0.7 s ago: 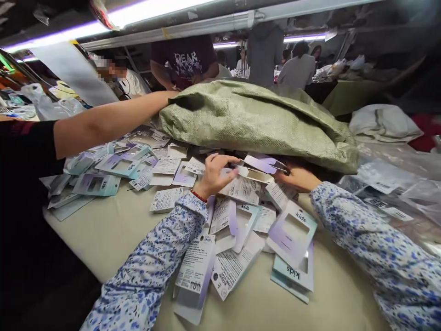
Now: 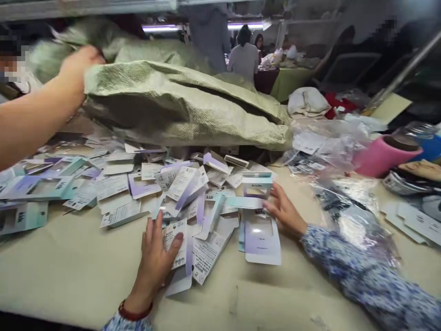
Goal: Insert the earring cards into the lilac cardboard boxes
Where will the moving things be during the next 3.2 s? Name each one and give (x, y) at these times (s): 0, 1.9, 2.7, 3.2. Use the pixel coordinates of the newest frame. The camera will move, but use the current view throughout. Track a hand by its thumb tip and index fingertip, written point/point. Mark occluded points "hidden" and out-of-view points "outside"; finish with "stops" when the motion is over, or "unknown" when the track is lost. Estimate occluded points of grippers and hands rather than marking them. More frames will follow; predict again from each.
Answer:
crumpled clear plastic bag: (322, 143) (322, 143) (335, 97) (311, 134)
pile of lilac cardboard boxes: (210, 216) (232, 200) stops
left hand: (182, 236)/(164, 216) (216, 211)/(211, 202) stops
right hand: (265, 203)/(266, 181) (293, 172)/(278, 153) (395, 35)/(386, 21) (310, 129)/(309, 125)

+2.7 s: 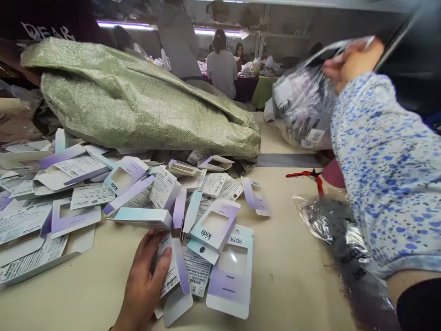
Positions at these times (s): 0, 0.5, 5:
crumpled clear plastic bag: (305, 106) (285, 143) (289, 138)
right hand: (355, 46)/(346, 33) (283, 138)/(282, 134) outside

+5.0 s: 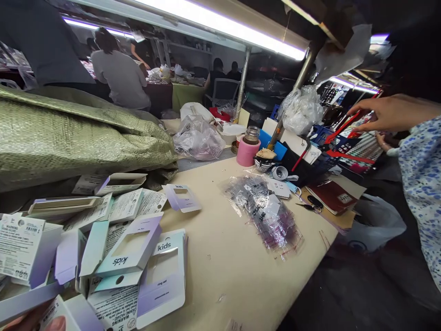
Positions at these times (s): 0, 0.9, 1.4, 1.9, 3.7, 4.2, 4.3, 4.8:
red pen: (345, 127) (351, 156) (350, 158) hidden hidden (367, 140) (363, 137) (342, 124)
pile of lilac cardboard boxes: (110, 248) (110, 248) (110, 248) (122, 260) (168, 221) (171, 219) stops
right hand: (351, 128)/(352, 114) (334, 153)/(338, 153) (336, 165)/(351, 157) (216, 253)/(209, 238) unknown

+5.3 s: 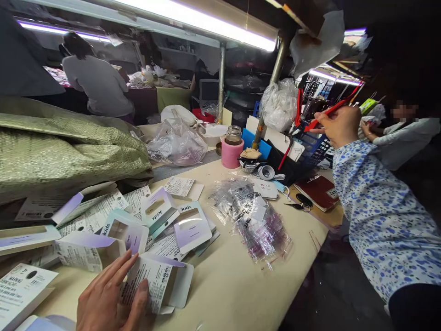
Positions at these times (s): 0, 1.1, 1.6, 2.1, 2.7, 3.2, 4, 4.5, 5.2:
stack of clear plastic sleeves: (250, 219) (250, 219) (250, 219) (250, 219) (250, 219) (250, 219) (250, 219) (248, 223) (219, 220)
pile of lilac cardboard boxes: (141, 235) (141, 235) (141, 235) (136, 250) (128, 246) (148, 245) (125, 210) (124, 218) (144, 203)
left hand: (143, 283)/(139, 257) (144, 283)/(136, 256) (143, 283)/(133, 256) (109, 326)/(114, 296) outside/(60, 306) (75, 310)/(56, 277) (141, 245)/(133, 214) (144, 247)/(130, 219) unknown
right hand: (312, 117)/(317, 118) (311, 126)/(313, 126) unknown

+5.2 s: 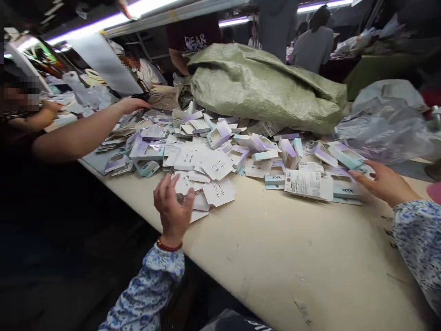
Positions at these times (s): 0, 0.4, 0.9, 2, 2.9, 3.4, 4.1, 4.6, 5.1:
pile of lilac cardboard boxes: (303, 165) (284, 161) stops
pile of white earring cards: (203, 179) (211, 181) (256, 203) (237, 196) (232, 178) (228, 185) stops
white earring card: hidden hidden hidden hidden (258, 203) (258, 203) (258, 211) (262, 181) (310, 215)
lilac and teal window box: (347, 157) (347, 157) (347, 157) (347, 157) (351, 155) (317, 150) (369, 166) (326, 140) (345, 163)
left hand: (195, 190)/(183, 177) (204, 178)/(195, 169) (236, 198)/(236, 183) (244, 229)/(243, 193) (227, 207)/(233, 185) (213, 196)/(217, 193) (255, 227)/(258, 200) (250, 172)/(246, 172) (299, 205)/(287, 189)
right hand: (348, 171)/(358, 163) (300, 187)/(302, 174) (286, 212)/(288, 192) (255, 244)/(266, 198) (352, 164)/(356, 165) (316, 168)/(319, 166) (393, 175)/(388, 168) (339, 182)/(332, 176) (319, 224)/(309, 207)

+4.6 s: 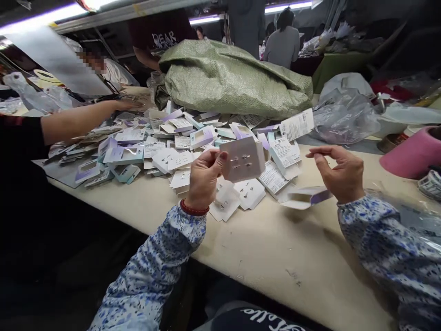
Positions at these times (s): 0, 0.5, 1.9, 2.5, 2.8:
white earring card: (242, 160) (288, 188) (303, 198) (308, 207) (348, 183)
lilac and teal window box: (297, 125) (315, 143) stops
left hand: (232, 156)/(229, 159) (280, 183)/(269, 172) (298, 225)/(292, 177) (295, 209)/(303, 184) (298, 212)/(302, 180)
right hand: (309, 158)/(304, 155) (298, 198)/(290, 186) (309, 202)/(309, 217) (288, 215)/(306, 184) (325, 197)/(346, 171)

